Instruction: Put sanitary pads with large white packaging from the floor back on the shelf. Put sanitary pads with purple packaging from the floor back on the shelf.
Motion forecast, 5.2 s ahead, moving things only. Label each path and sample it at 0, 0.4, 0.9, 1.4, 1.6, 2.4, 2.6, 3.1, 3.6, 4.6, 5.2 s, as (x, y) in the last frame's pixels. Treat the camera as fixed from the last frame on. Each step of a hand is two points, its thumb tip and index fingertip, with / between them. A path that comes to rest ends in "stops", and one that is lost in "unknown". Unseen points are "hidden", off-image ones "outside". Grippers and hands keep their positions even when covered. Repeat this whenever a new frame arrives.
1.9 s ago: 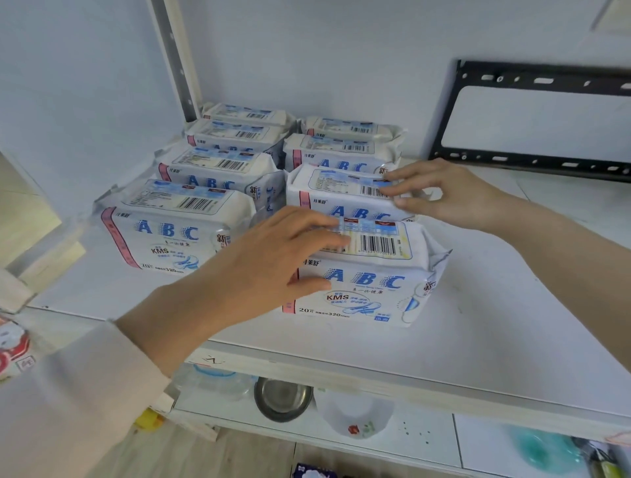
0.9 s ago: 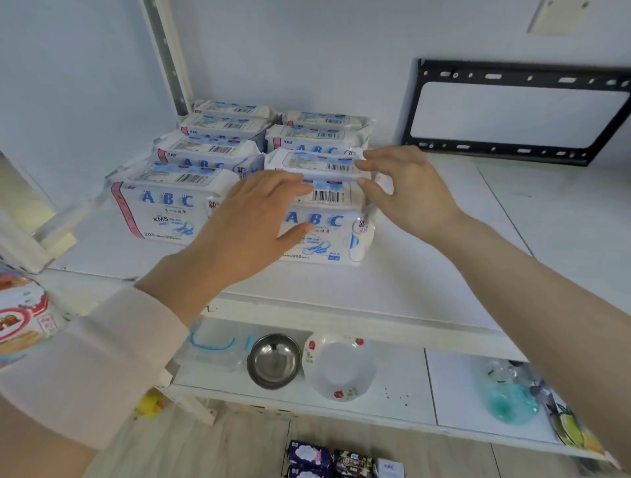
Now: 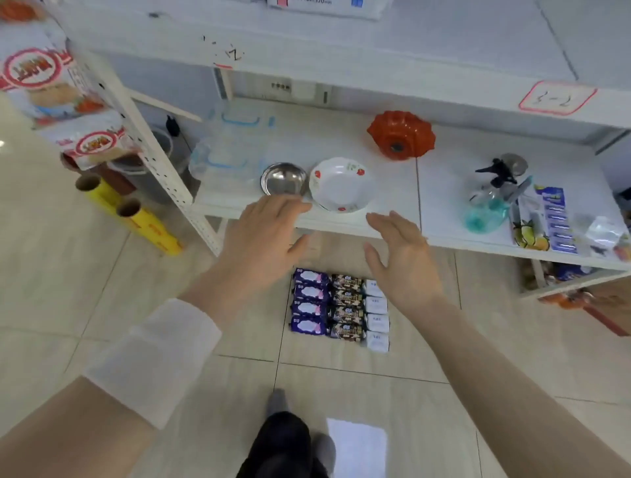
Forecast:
purple pad pack: (309, 325) (309, 325) (309, 325) (309, 325) (306, 324) (302, 330) (303, 330) (298, 330) (335, 313) (513, 36) outside
purple pad pack: (310, 309) (310, 309) (310, 309) (310, 309) (305, 309) (304, 310) (304, 310) (302, 309) (351, 272) outside outside
left hand: (306, 234)/(306, 201) (294, 320)/(294, 294) (293, 345)/(292, 327) (303, 331)/(300, 314) (301, 334)/(300, 315) (296, 337)/(295, 320) (297, 338)/(296, 321) (293, 338)/(286, 322) (317, 322)/(309, 294) (469, 42)/outside outside
right hand: (368, 245)/(370, 220) (345, 330)/(345, 310) (332, 327)/(333, 313) (317, 310)/(316, 300) (315, 311)/(314, 302) (313, 316)/(313, 301) (314, 316)/(313, 301) (311, 310)/(311, 300) (364, 263)/(360, 251) outside outside

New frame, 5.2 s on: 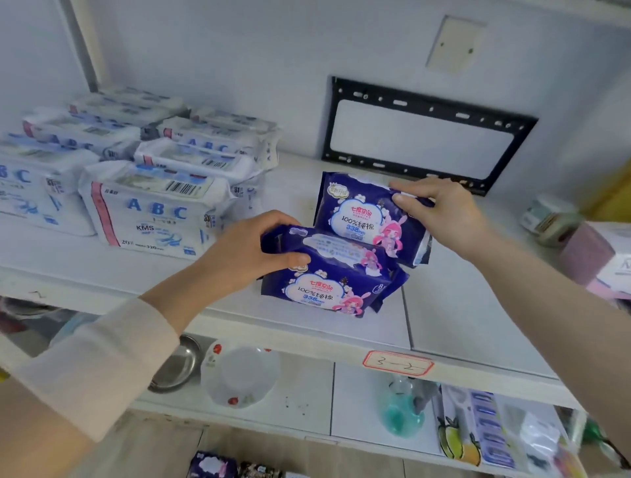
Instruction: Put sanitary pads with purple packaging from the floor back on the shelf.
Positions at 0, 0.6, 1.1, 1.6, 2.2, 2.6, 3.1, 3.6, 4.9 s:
purple pad pack: (330, 271) (326, 258) (330, 251) (322, 204) (307, 186) stops
purple pad pack: (373, 217) (365, 207) (354, 195) (351, 167) (325, 152) (324, 153) (322, 153) (311, 156) (311, 156)
left hand: (308, 258)/(305, 229) (308, 244)/(308, 198) (336, 247)/(347, 218) (327, 194)/(339, 179) (306, 181)/(316, 163) (305, 181)/(315, 162) (313, 168)/(317, 142) (281, 173)/(281, 147) outside
right hand: (394, 194)/(389, 180) (383, 183)/(380, 168) (372, 176)/(368, 164) (363, 152)/(360, 146) (331, 144)/(329, 138) (320, 144)/(318, 145) (330, 134)/(328, 133) (325, 179)/(333, 156) outside

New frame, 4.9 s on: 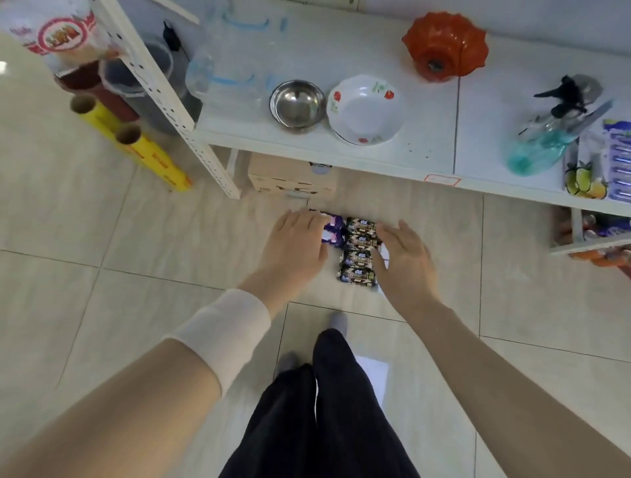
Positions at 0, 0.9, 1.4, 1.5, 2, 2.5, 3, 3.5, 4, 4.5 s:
purple pad pack: (332, 237) (332, 237) (327, 237) (326, 237) (316, 239) (307, 237) (327, 228) (427, 83) outside outside
purple pad pack: (331, 221) (331, 221) (322, 216) (323, 215) (319, 215) (318, 200) (374, 159) outside outside outside
left hand: (326, 234)/(327, 205) (312, 247)/(314, 230) (317, 243)/(319, 226) (315, 244)/(319, 227) (309, 240)/(310, 230) (294, 234)/(295, 220) (299, 198)/(312, 181) outside outside outside
right hand: (375, 251)/(378, 232) (334, 228)/(333, 220) (330, 226)/(331, 217) (329, 226)/(331, 216) (328, 218)/(328, 212) (331, 197)/(329, 189) (410, 149)/(401, 139) outside outside outside

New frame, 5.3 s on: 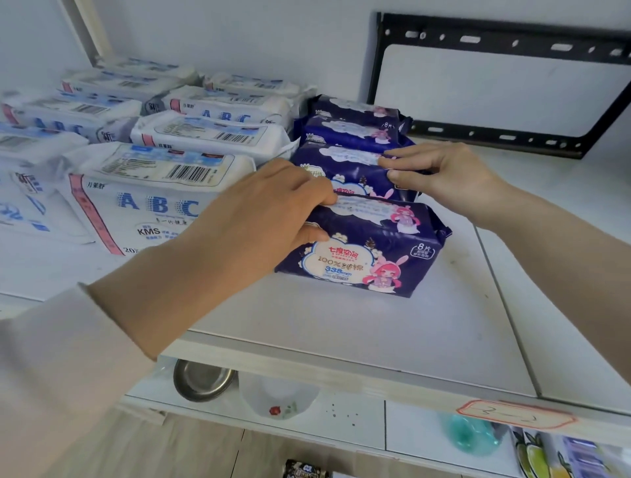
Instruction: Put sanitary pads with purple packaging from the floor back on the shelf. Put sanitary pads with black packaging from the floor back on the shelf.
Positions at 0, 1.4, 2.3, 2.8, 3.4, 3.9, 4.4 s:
purple pad pack: (360, 244) (361, 231) stops
left hand: (325, 235)/(322, 201) (353, 225)/(348, 158) outside outside outside outside outside
right hand: (382, 174)/(375, 154) (431, 170)/(426, 143) outside outside outside outside outside

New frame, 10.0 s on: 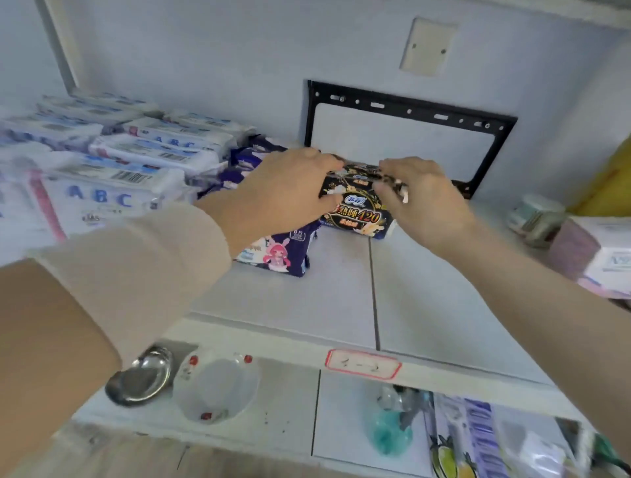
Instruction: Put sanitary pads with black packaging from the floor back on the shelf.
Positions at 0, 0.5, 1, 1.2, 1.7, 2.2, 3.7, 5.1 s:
black pad pack: outside outside outside outside outside outside outside (429, 443)
left hand: (344, 190)/(346, 154) (265, 368)/(276, 305) outside outside outside outside outside outside
right hand: (375, 181)/(378, 160) (328, 373)/(340, 328) outside outside outside outside outside (509, 388)/(482, 367)

